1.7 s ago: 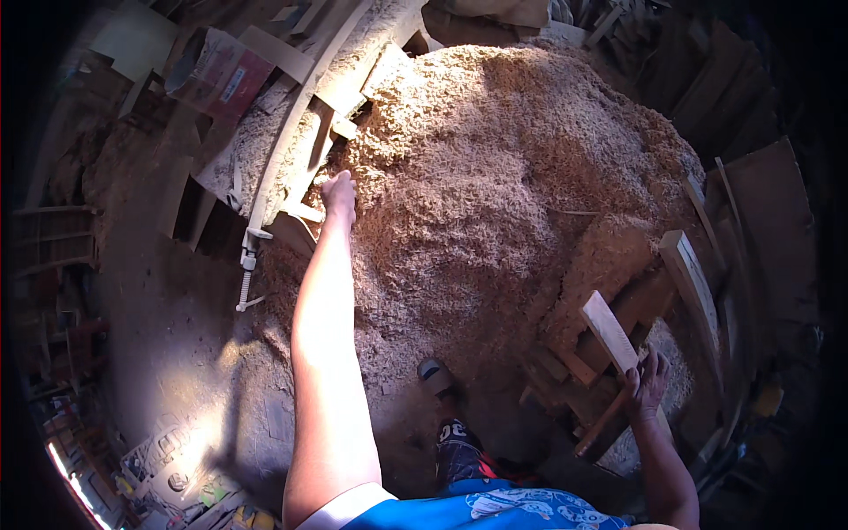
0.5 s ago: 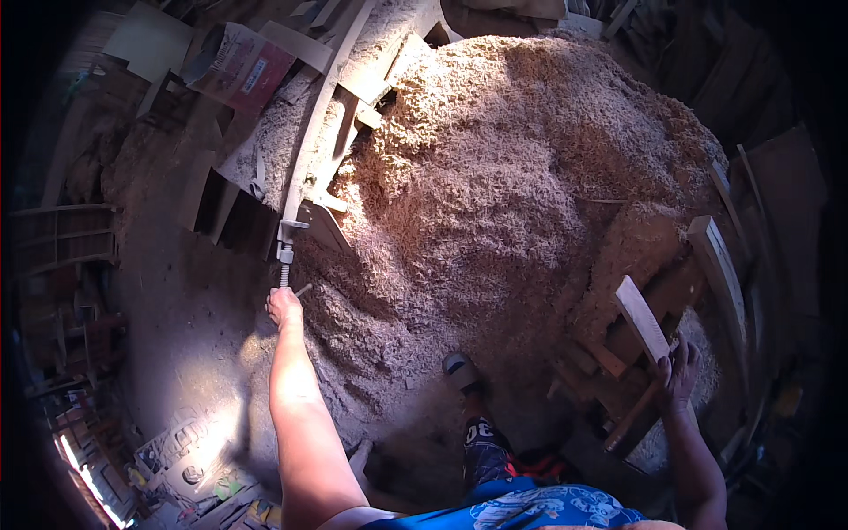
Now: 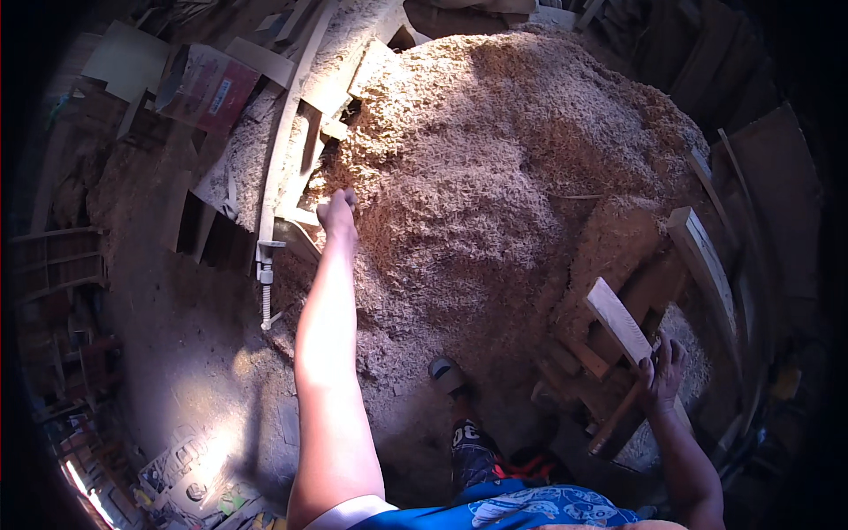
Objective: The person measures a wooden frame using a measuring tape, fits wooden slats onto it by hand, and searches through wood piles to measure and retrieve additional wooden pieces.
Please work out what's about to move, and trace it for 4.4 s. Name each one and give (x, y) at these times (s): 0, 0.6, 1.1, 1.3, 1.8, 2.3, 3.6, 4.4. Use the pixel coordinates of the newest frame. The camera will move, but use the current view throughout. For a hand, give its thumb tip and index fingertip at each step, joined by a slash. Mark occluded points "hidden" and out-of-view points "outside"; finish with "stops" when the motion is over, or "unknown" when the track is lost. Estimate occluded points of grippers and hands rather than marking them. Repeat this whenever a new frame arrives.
long metal bar clamp: (288, 117) (288, 117) (288, 117) (288, 117) (290, 106) (344, 94) (357, 58) (354, 59)
left hand: (343, 189)/(349, 195) (320, 105)/(326, 109) (335, 169)/(332, 174) (273, 272)/(245, 270) (273, 300)/(270, 315) (383, 285)/(381, 303) (375, 159)/(380, 180) (326, 101)/(316, 113)

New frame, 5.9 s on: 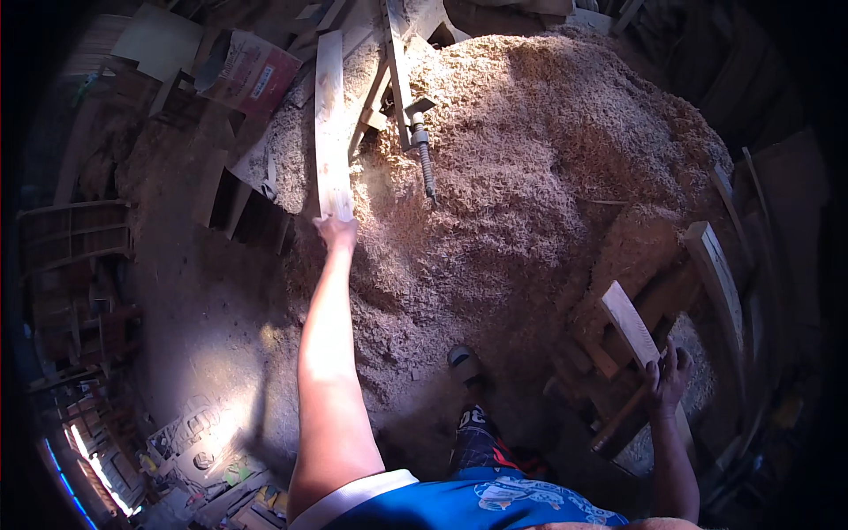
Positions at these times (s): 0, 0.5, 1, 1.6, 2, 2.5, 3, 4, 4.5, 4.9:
wide pale plank with dark marks: (331, 126) (345, 169) (337, 171) (401, 342) (627, 300) (729, 342) (751, 315) stops
long curved wooden slat: (652, 363) (652, 363) (652, 363) (652, 363) (652, 363) (652, 363) (647, 370) (645, 316) (625, 378) (633, 378)
left hand: (355, 221)/(332, 221) (385, 265)/(375, 263) (371, 236)/(376, 239) (423, 420)/(416, 426) (508, 482)/(496, 455) (680, 411)/(698, 378) (547, 439)/(529, 442) (482, 449)/(466, 452) (539, 459)/(523, 458) (492, 448)/(485, 443)
right hand: (653, 365)/(672, 342) (652, 360)/(671, 337) (650, 356)/(670, 335) (647, 359)/(664, 342) (643, 431)/(623, 411) (733, 386)/(728, 375) (668, 452)/(692, 437) (649, 474)/(651, 453) (643, 483)/(647, 469) (629, 504)/(636, 489)

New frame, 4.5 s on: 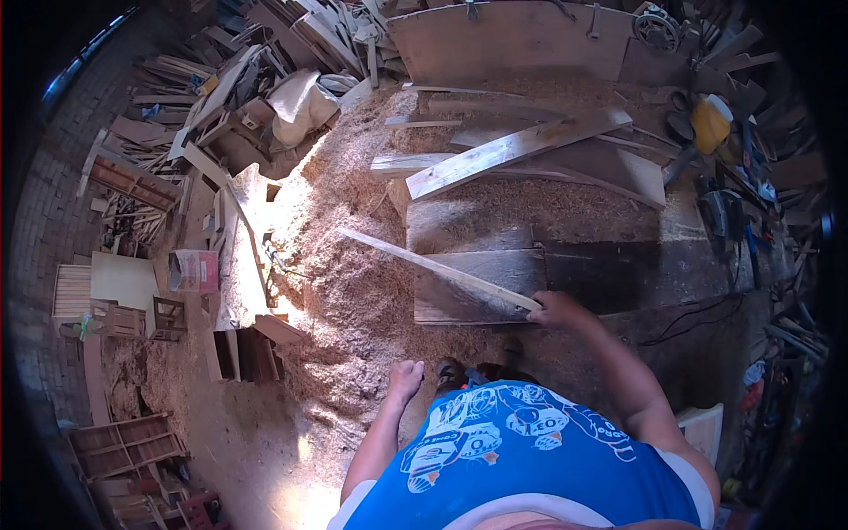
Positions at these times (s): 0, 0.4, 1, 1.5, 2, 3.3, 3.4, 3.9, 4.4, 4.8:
long curved wooden slat: (444, 272) (430, 263) (714, 236) (721, 347) (681, 398) (696, 407) (698, 403) (702, 409) (710, 386) hidden
left hand: (420, 364)/(417, 373) (405, 384)/(405, 386) (455, 362)/(447, 372) (574, 360)/(561, 364) (636, 327)/(628, 329) (730, 347)/(727, 345) (729, 340)/(729, 339) (756, 305)/(762, 297) (762, 285)/(761, 274) (763, 288)/(770, 268)
right hand: (527, 320)/(530, 309) (507, 341)/(510, 327) (674, 339)/(670, 329) (694, 391)/(687, 397) (650, 427)/(647, 428) (678, 435)/(671, 440) (680, 429)/(675, 434) (687, 423)/(685, 424) (710, 402)/(709, 403) (816, 304)/(820, 313)

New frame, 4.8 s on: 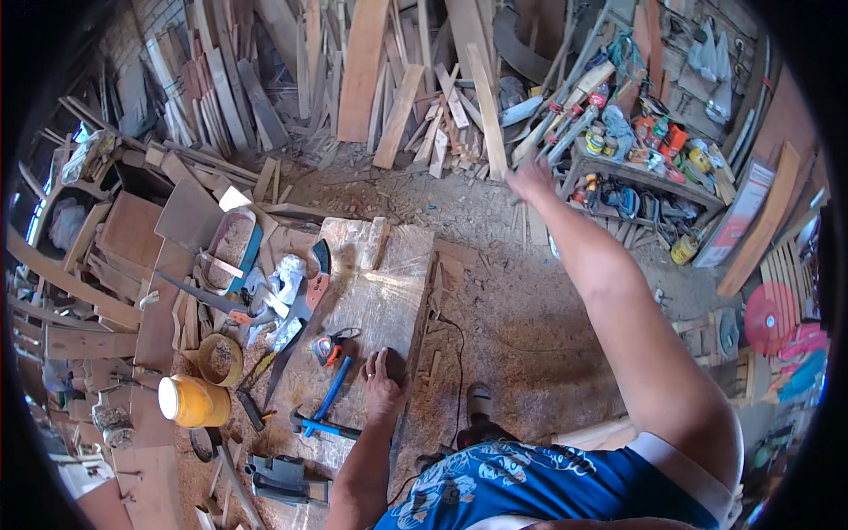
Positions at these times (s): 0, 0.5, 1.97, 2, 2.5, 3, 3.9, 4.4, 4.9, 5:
long curved wooden slat: (488, 113) hidden hidden hidden hidden hidden hidden hidden (435, 119) (435, 119)
left hand: (410, 378)/(386, 352) (375, 362)/(382, 350) outside/(215, 524) (211, 529)/(214, 523) outside (327, 524)/outside outside (339, 338)/(326, 341) (335, 347)/(305, 348) (335, 347)/(305, 350)
right hand: (504, 178)/(526, 161) (368, 391)/(359, 381) outside outside (343, 451)/(345, 444) (322, 412)/(322, 408) (425, 420)/(421, 415) (497, 381)/(495, 379) (562, 321)/(561, 322) (561, 326)/(561, 327)

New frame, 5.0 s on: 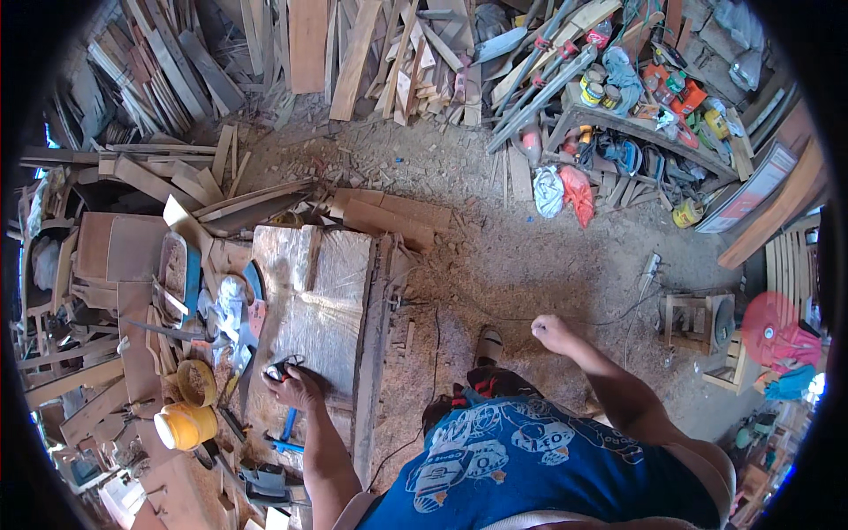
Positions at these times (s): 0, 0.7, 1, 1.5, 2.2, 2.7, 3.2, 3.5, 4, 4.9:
orange and black tape measure: (276, 372) (277, 375) (273, 371) (428, 187) (548, 91) (576, 117) (537, 161) (524, 151) (506, 107) (478, 83)
short pale wooden board: hidden hidden hidden (420, 57) (420, 57) (420, 57) (419, 56) (421, 55) (430, 45) (440, 64)
left hand: (288, 368)/(261, 374) (288, 368)/(263, 375) (282, 362)/(259, 366) (453, 211)/(428, 161) (540, 102)/(531, 106) (439, 37)/(436, 40) (436, 69)/(425, 79) (434, 68)/(427, 75) (436, 62)/(446, 69) (452, 88)/(465, 94)
right hand: (532, 331)/(532, 330) (514, 325)/(513, 324) (496, 300)/(495, 299) (447, 221)/(422, 174) (544, 104)/(537, 90) (582, 196)/(581, 200) (540, 176)/(537, 183) (528, 168)/(524, 175) (508, 125)/(509, 130) (475, 94)/(475, 99)

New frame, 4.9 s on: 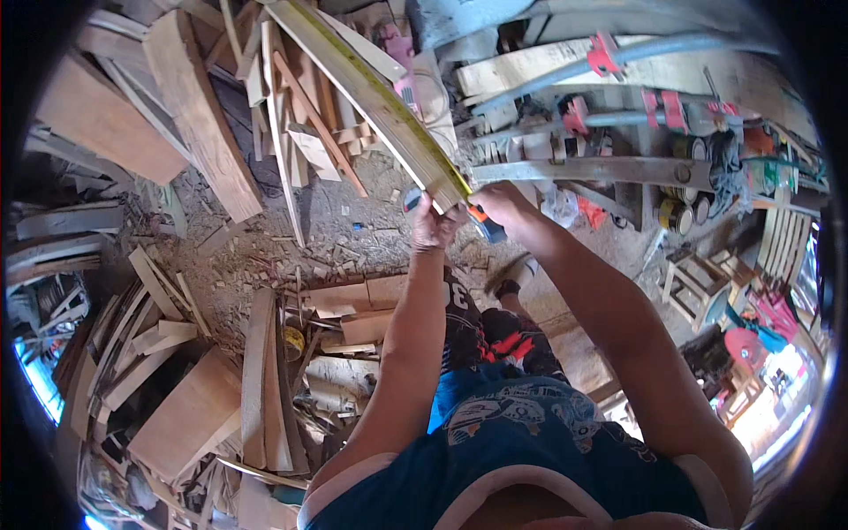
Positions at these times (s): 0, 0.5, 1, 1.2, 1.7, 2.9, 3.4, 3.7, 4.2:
orange and black tape measure: (485, 223) (506, 241) (593, 335) (613, 365) hidden (549, 455) (488, 505) (448, 529) hidden
short pale wooden board: (364, 106) (373, 87) (360, 76) (400, 154) (504, 344) (614, 348) (645, 386) (639, 422) (577, 465)
left hand: (421, 195)/(442, 177) (436, 182)/(442, 176) (423, 179)/(422, 190) (440, 249)/(443, 244) (509, 388)/(503, 381) (627, 390)/(611, 381) (646, 403)/(639, 398) (649, 425)/(651, 414) (626, 450)/(627, 454)
right hand: (468, 198)/(470, 208) (489, 223)/(488, 216) (571, 291)/(572, 278) (595, 325)/(593, 317) (578, 368)/(579, 368) (551, 429)/(543, 425) (464, 496)/(459, 494) (500, 488)/(491, 488) (564, 472)/(566, 461)

